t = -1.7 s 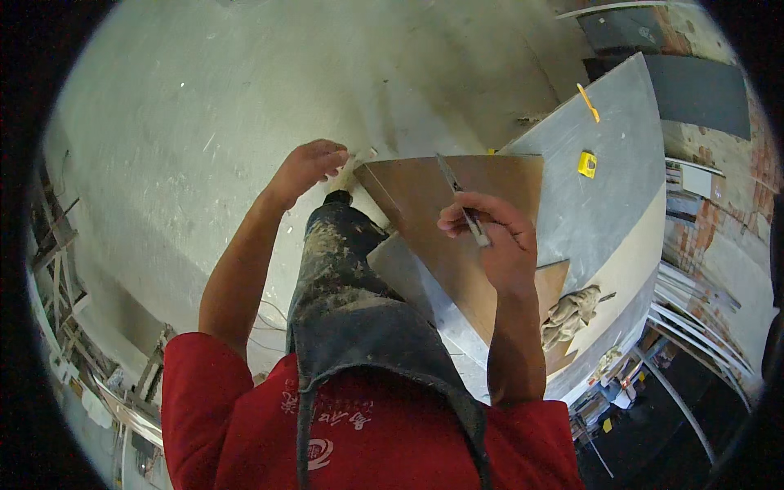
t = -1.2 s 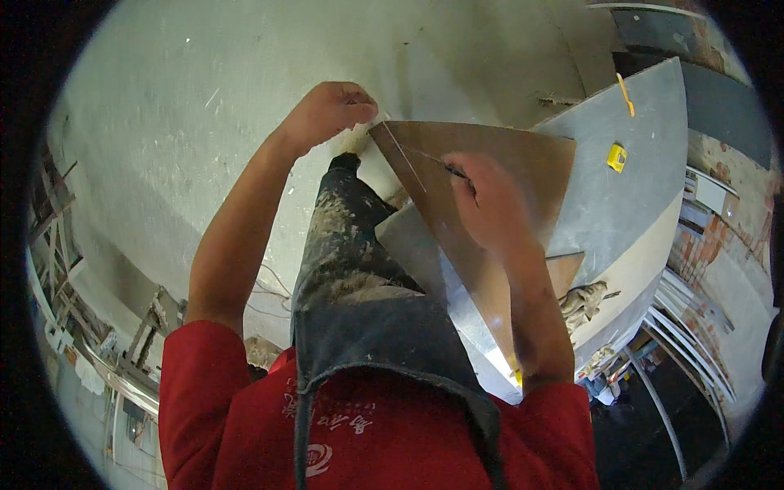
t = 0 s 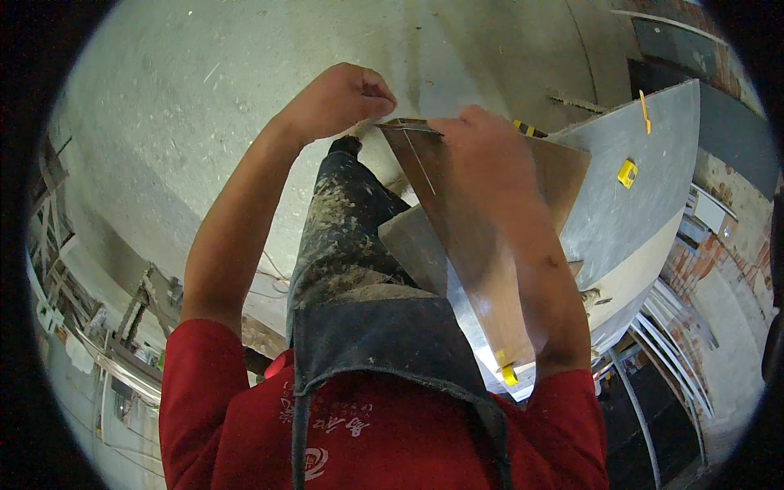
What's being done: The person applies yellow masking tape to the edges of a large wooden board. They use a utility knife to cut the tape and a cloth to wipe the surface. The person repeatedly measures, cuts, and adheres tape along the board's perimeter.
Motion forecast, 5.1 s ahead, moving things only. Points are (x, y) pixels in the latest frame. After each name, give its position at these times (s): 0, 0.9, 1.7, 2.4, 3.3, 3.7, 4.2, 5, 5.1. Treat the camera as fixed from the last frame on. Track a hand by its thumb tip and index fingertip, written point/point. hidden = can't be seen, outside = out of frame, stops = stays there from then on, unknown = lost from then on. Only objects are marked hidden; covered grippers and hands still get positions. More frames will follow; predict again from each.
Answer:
silver utility knife: (424, 129) (433, 125) (452, 165) (389, 180) (444, 273) (454, 383) (439, 417) (485, 423) (488, 422)
left hand: (387, 107)/(388, 107) (394, 105)/(392, 106) (378, 77)/(379, 73) (300, 151)/(304, 149) (393, 96)/(412, 75) (479, 322)/(487, 313) (459, 415)/(456, 411) (499, 429)/(505, 424) (501, 427)/(507, 424)
right hand: (454, 138)/(437, 125) (466, 140)/(448, 124) (447, 184)/(453, 176) (367, 182)/(376, 174) (430, 287)/(429, 270) (442, 387)/(447, 378) (426, 421)/(432, 416) (478, 427)/(482, 424) (480, 426)/(483, 423)

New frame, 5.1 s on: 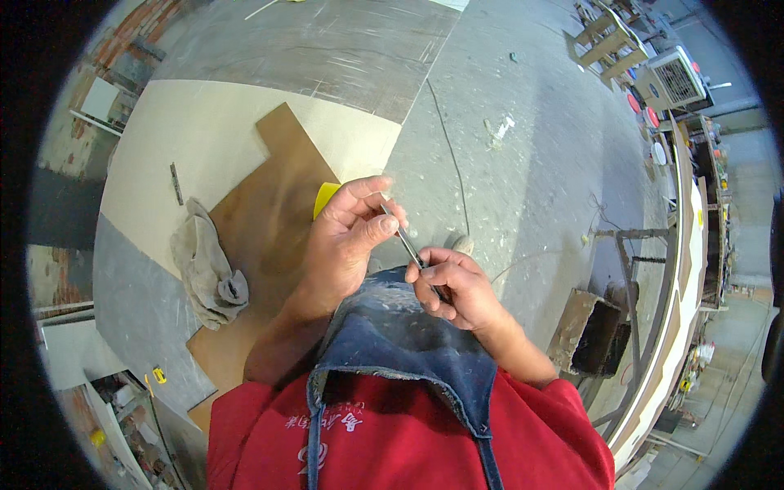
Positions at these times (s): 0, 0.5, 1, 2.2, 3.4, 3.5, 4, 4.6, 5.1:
silver utility knife: (410, 249) (437, 178) (474, 95) (366, 69) (293, 196) (306, 217) (319, 228) (324, 228) (314, 224)
left hand: (388, 223)/(388, 180) (414, 153)/(403, 118) (467, 119)/(460, 110) (389, 116)/(371, 101) (330, 226)/(334, 218) (331, 225)/(335, 220) stops
right hand: (426, 273)/(410, 275) (461, 192)/(450, 201) (477, 118)/(459, 99) (374, 94)/(377, 93) (291, 189)/(287, 199) (295, 205)/(296, 218) (305, 215)/(309, 229) (311, 217)/(313, 228) (302, 211)/(304, 221)

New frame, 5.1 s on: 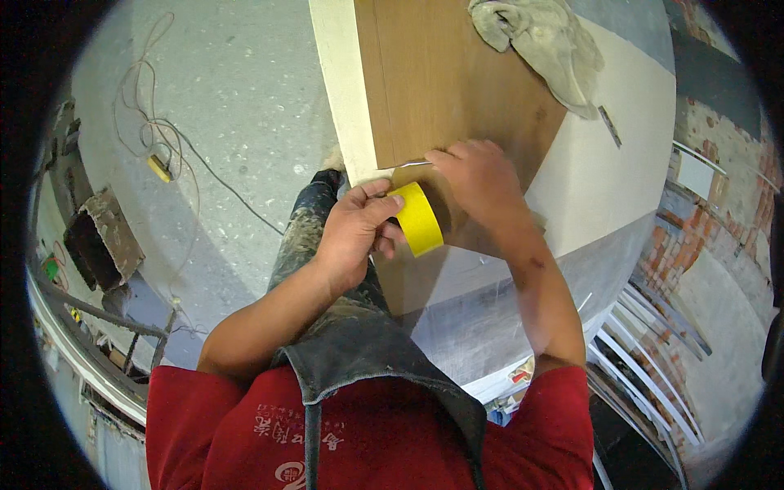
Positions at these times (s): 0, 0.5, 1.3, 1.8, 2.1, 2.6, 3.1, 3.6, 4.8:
silver utility knife: (419, 162) (474, 164) (500, 309) (485, 369) (545, 374) (531, 365) (526, 249) (517, 239) (493, 94)
wide yellow tape roll: (416, 218) (423, 221) (476, 280) (520, 301) (537, 314) (519, 315) (505, 214) (489, 191) (504, 204)
left hand: (397, 196)/(391, 186) (408, 201)/(398, 190) (446, 235)/(436, 237) (452, 241)/(442, 255) (432, 125)/(426, 96) (431, 193)/(461, 153) (358, 192)/(383, 142) (331, 165)/(373, 128) unknown
right hand: (445, 172)/(435, 158) (492, 172)/(487, 160) (430, 288)/(453, 300) (454, 291)/(465, 319) (482, 309)/(493, 335) (475, 308)/(485, 334) (504, 217)/(506, 214) (494, 210)/(493, 213) (357, 145)/(358, 146)

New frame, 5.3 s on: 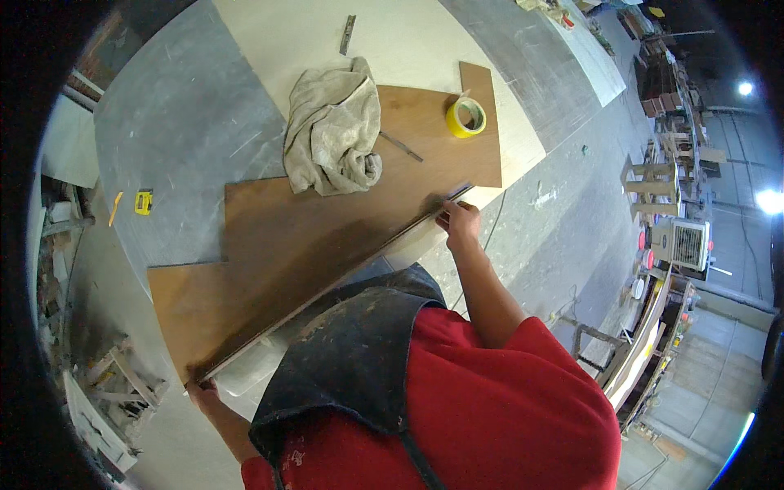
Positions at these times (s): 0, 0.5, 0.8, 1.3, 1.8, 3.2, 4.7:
silver utility knife: (401, 146) (401, 146) (401, 146) (401, 146) (401, 146) (417, 81) (553, 301)
beige wiping cloth: (333, 129) (333, 129) (333, 129) (333, 129) (333, 129) (333, 129) (390, 129)
brown stepped wooden board: (309, 239) (310, 235) (310, 235) (301, 242) (345, 254) (402, 233) (402, 233)
flat worn metal scraper blade: (347, 34) (347, 34) (347, 34) (347, 34) (347, 34) (347, 34) (553, 292)
left hand: (188, 369)/(190, 370) (185, 366)/(193, 368) (190, 369)/(192, 365) (194, 382)/(194, 373) (218, 399)/(220, 390) (300, 388)/(300, 381) (398, 109)/(389, 94)
right hand: (444, 201)/(448, 201) (449, 202)/(453, 200) (433, 134)/(438, 124) (409, 104)/(422, 89) (438, 132)/(450, 112) (405, 96)/(403, 93) (557, 269)/(550, 266)

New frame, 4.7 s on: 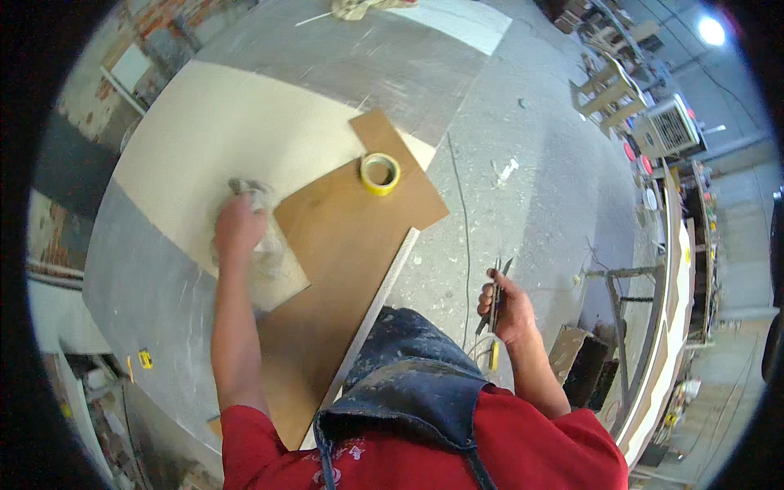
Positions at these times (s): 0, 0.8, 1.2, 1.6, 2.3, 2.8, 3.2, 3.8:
silver utility knife: (492, 303) (562, 254) (579, 170) (593, 111) (622, 109) (642, 113) (657, 124) (680, 154)
wide yellow tape roll: (380, 173) (317, 145) (512, 83) (580, 122) (612, 91) (628, 92) (645, 109) (664, 137)
beige wiping cloth: (255, 233) (296, 198) (477, 118) (564, 124) (602, 95) (618, 91) (637, 104) (658, 131)
flat worn metal scraper blade: (497, 288) (577, 242) (583, 163) (595, 107) (609, 78) (627, 84) (646, 102) (667, 131)
left hand: (261, 208)/(250, 199) (311, 154)/(301, 150) (486, 86)/(485, 74) (568, 121)/(568, 124) (605, 90)/(599, 91) (622, 92)/(618, 92) (641, 107)/(636, 104) (662, 134)/(658, 130)
right hand: (492, 260)/(482, 261) (561, 236)/(554, 222) (571, 164)/(562, 155) (581, 111)/(579, 109) (617, 108)/(612, 106) (640, 115)/(635, 110) (654, 125)/(652, 123) (679, 155)/(678, 155)

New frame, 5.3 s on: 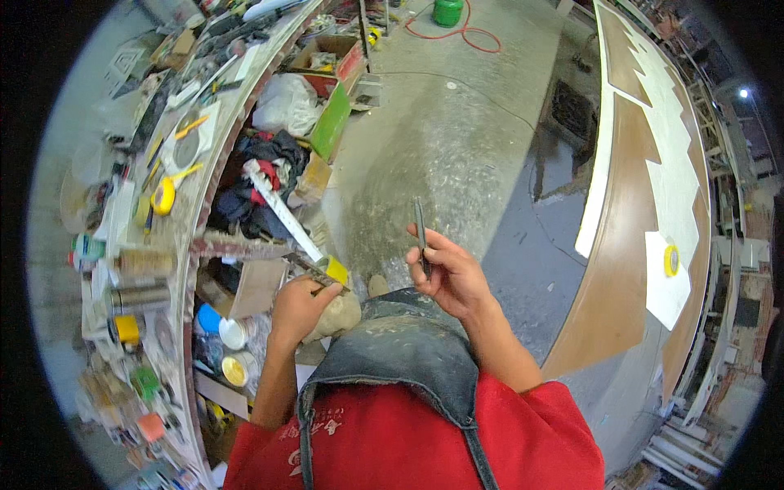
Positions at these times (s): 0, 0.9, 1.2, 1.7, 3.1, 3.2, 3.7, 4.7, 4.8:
silver utility knife: (421, 239) (369, 57) (366, 69) (347, 102) (510, 56) (520, 60) hidden hidden hidden
wide yellow tape roll: (334, 271) (321, 114) (322, 98) (306, 101) (480, 24) (497, 22) (590, 37) (630, 110) (635, 124)
beige wiping cloth: (334, 315) (329, 128) (326, 111) (312, 112) (466, 40) (482, 38) (578, 50) (609, 250) (589, 282)
flat worn metal scraper blade: (312, 269) (302, 120) (307, 101) (297, 106) (519, 50) (530, 55) hidden hidden hidden
left hand: (341, 290)/(328, 294) (327, 118)/(317, 133) (325, 100)/(316, 116) (312, 102)/(305, 118) (472, 27)/(471, 29) (490, 21)/(490, 23) (579, 35)/(585, 37) (621, 106)/(628, 112) (626, 122)/(632, 128)
right hand: (431, 251)/(412, 229) (372, 59)/(361, 57) (368, 69)/(360, 67) (348, 101)/(342, 104) (514, 46)/(509, 50) (526, 50)/(520, 54) (568, 45)/(577, 57) (623, 247)/(622, 282) (602, 280)/(598, 310)

